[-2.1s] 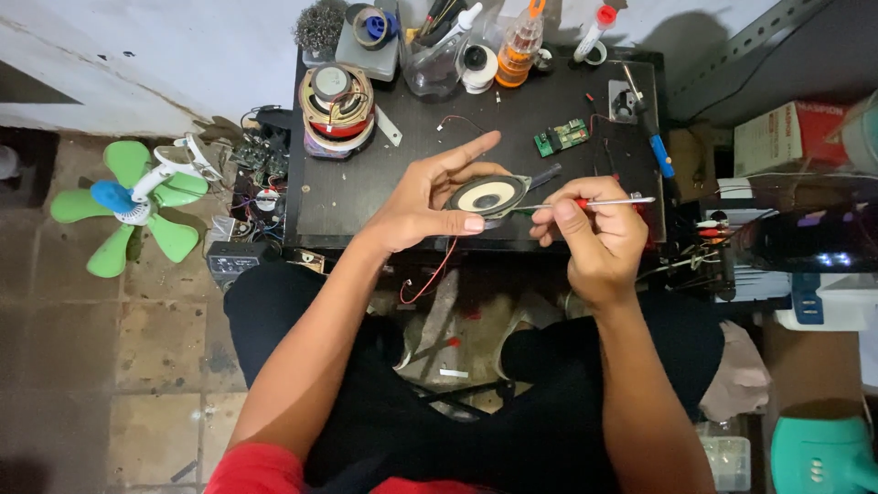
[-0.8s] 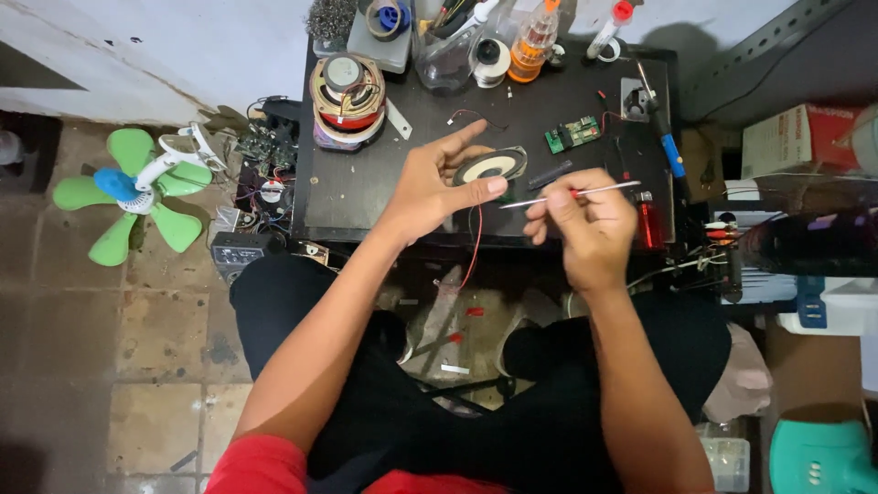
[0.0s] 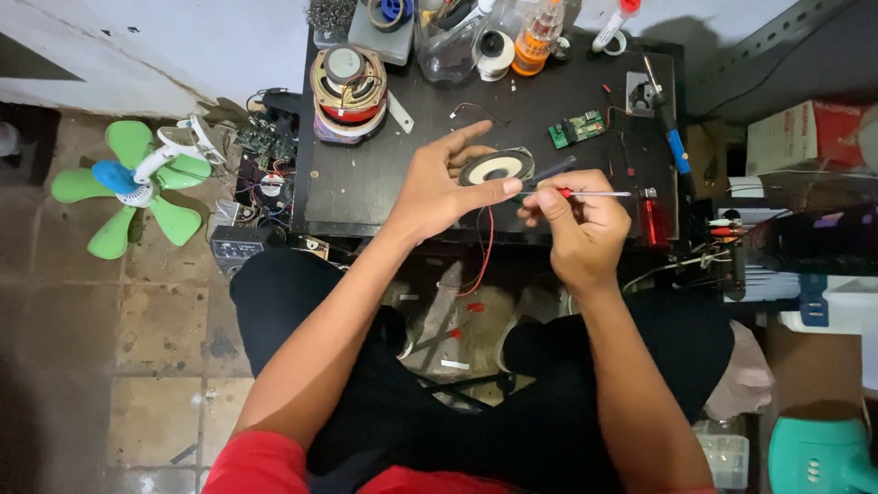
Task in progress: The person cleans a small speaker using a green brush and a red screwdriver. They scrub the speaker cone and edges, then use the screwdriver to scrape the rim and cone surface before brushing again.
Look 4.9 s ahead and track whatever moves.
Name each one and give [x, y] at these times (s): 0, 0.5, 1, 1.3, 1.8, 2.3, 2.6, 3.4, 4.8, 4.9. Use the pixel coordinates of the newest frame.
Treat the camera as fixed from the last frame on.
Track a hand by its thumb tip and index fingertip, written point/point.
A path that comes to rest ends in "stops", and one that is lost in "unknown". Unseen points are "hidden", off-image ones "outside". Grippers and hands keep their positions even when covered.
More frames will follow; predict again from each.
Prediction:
small speaker with cream cone and wires: [495, 170] [516, 171] [518, 172] [508, 160] [507, 153] [511, 153] [510, 157] [512, 160] [491, 147] [485, 151]
red-handled screwdriver: [567, 193] [572, 181] [577, 183] [603, 186] [596, 221] [572, 216] [577, 203] [583, 186] [643, 167] [643, 162]
left hand: [512, 188]/[488, 123] [506, 183]/[515, 138] [509, 195]/[522, 129] [497, 178]/[508, 120] [505, 177]/[499, 116] [508, 185]/[500, 119] [507, 184]/[499, 119] [507, 180]/[501, 121] [492, 162]/[480, 106] [492, 170]/[484, 115]
right hand: [546, 185]/[544, 190] [582, 176]/[570, 181] [581, 176]/[569, 182] [610, 178]/[593, 181] [564, 209]/[567, 211] [549, 199]/[550, 199] [555, 195]/[548, 198] [565, 183]/[551, 185] [629, 157]/[613, 169] [610, 161]/[612, 170]

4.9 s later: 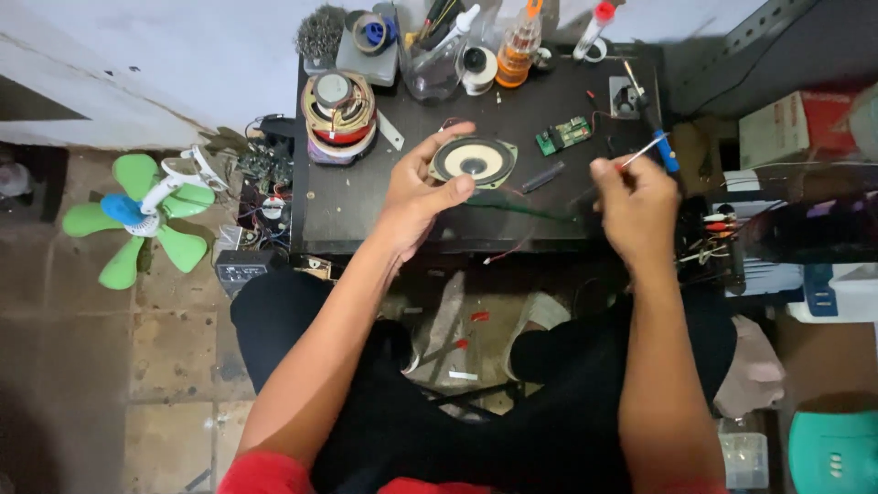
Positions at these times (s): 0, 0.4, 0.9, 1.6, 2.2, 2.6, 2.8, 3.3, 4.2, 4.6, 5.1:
small speaker with cream cone and wires: [472, 163] [470, 188] [486, 189] [468, 200] [416, 195] [414, 201] [412, 207] [418, 213] [444, 221] [453, 223] [454, 226]
red-handled screwdriver: [624, 165] [572, 180] hidden hidden [627, 198] stops
green toothbrush: [513, 209] [513, 209] [513, 209] [513, 209] [521, 213] [542, 182] [550, 176] [650, 190] [491, 268] [494, 267] [486, 266]
left hand: [479, 181]/[470, 128] [474, 207]/[456, 153] [482, 184]/[472, 163] [484, 219]/[478, 183] [432, 198]/[414, 184] [422, 195]/[411, 183] [412, 195]/[413, 191] [418, 201]/[422, 209] [469, 213]/[438, 214] [483, 220]/[449, 225] [480, 222]/[449, 227]
right hand: [599, 165]/[601, 173] [560, 197]/[573, 193] [528, 186]/[518, 167] [519, 190]/[509, 180] [514, 218]/[518, 210] [539, 175]/[538, 172] [552, 175]/[554, 169] [661, 186]/[647, 190] [495, 277]/[478, 281] [499, 271]/[480, 273] [489, 272]/[474, 276]

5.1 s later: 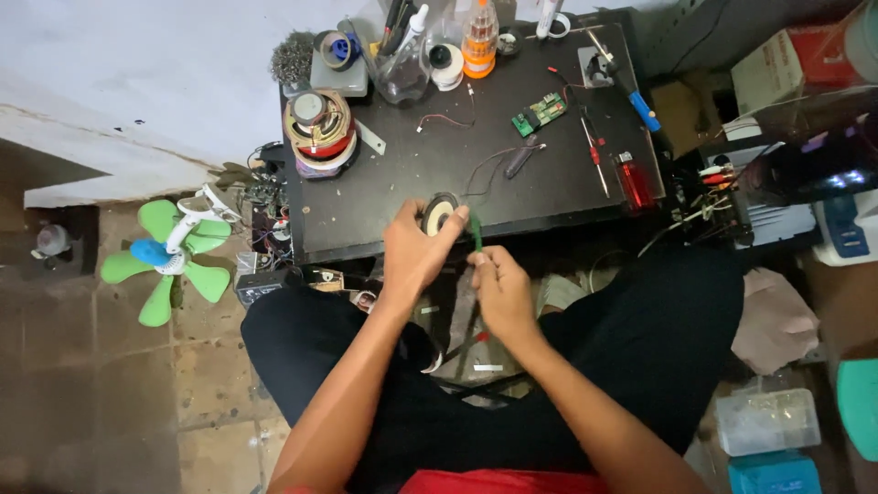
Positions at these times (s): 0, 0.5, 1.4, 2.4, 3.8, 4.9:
small speaker with cream cone and wires: [439, 215] [436, 213] [422, 207] [431, 213] [434, 213] [465, 206]
green toothbrush: [479, 251] [490, 245] [476, 246] [495, 243] [473, 243] [484, 285]
left hand: [462, 208]/[437, 218] [459, 211]/[433, 204] [434, 189]/[432, 212] [439, 220]/[432, 186] [407, 189]/[433, 186] [473, 214]/[467, 176]
right hand: [484, 256]/[470, 262] [498, 249]/[482, 254] [481, 251]/[468, 256] [502, 245]/[488, 252] [476, 250]/[459, 258] [480, 261]/[469, 274]

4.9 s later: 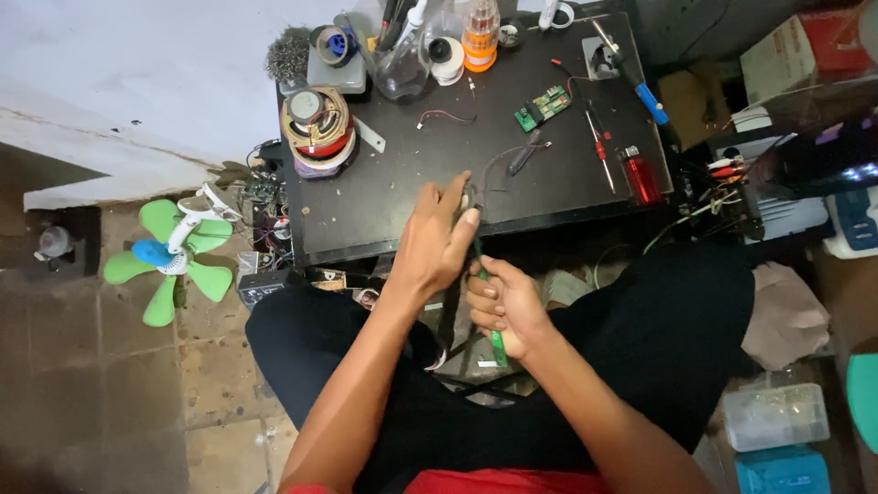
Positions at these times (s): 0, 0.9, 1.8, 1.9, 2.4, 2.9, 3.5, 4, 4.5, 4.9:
small speaker with cream cone and wires: [466, 206] [434, 204] [451, 207] [452, 207] [446, 204] [441, 208] [436, 214] stops
green toothbrush: [486, 285] [476, 261] [472, 243] [475, 245] [470, 248] [483, 225] [490, 223] [504, 220] [514, 226] [478, 237]
left hand: [474, 215]/[468, 174] [406, 190]/[407, 182] [435, 190]/[451, 167] [438, 196]/[451, 169] [432, 193]/[451, 168] [427, 187]/[447, 164] [450, 195]/[431, 183] [430, 184]/[425, 188] [411, 180]/[433, 185] [415, 180]/[435, 189]
right hand: [482, 261]/[470, 274] [472, 241]/[456, 254] [471, 245]/[453, 252] [473, 249]/[456, 260] [472, 256]/[455, 264] [484, 232]/[469, 237] [463, 215]/[469, 211] [476, 219]/[477, 213] [498, 235]/[488, 226] [471, 232]/[465, 232]

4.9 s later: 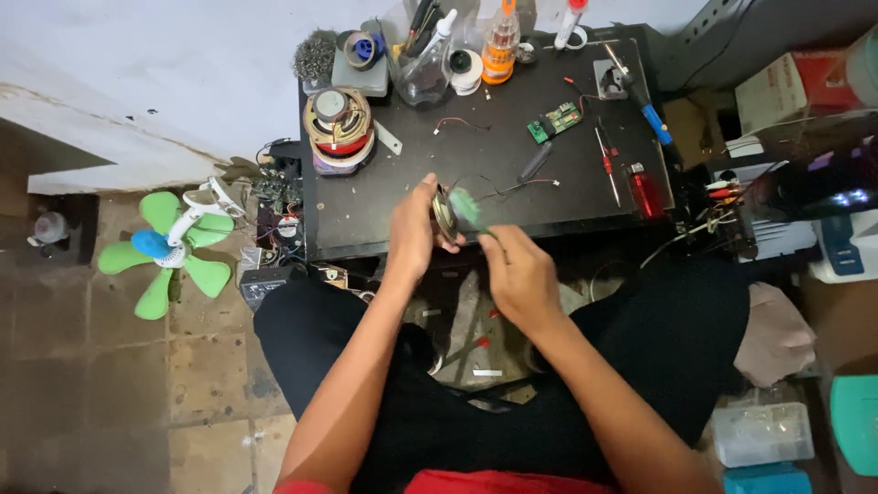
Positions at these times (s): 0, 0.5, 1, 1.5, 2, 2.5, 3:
small speaker with cream cone and wires: [447, 214] [430, 205] [445, 207] [439, 209] [419, 206] [423, 207] [433, 215]
green toothbrush: [491, 239] [498, 239] [491, 227] [494, 231] [539, 217] [539, 199] [473, 211]
left hand: [434, 181]/[449, 192] [411, 170]/[448, 181] [431, 179]/[462, 175] [419, 178]/[463, 169] [395, 174]/[457, 164] [398, 181]/[458, 179] [418, 187]/[459, 205]
right hand: [485, 234]/[478, 234] [497, 236]/[484, 250] [493, 223]/[484, 242] [491, 232]/[491, 242] [540, 217]/[535, 218] [498, 198]/[509, 192] [441, 212]/[446, 212]

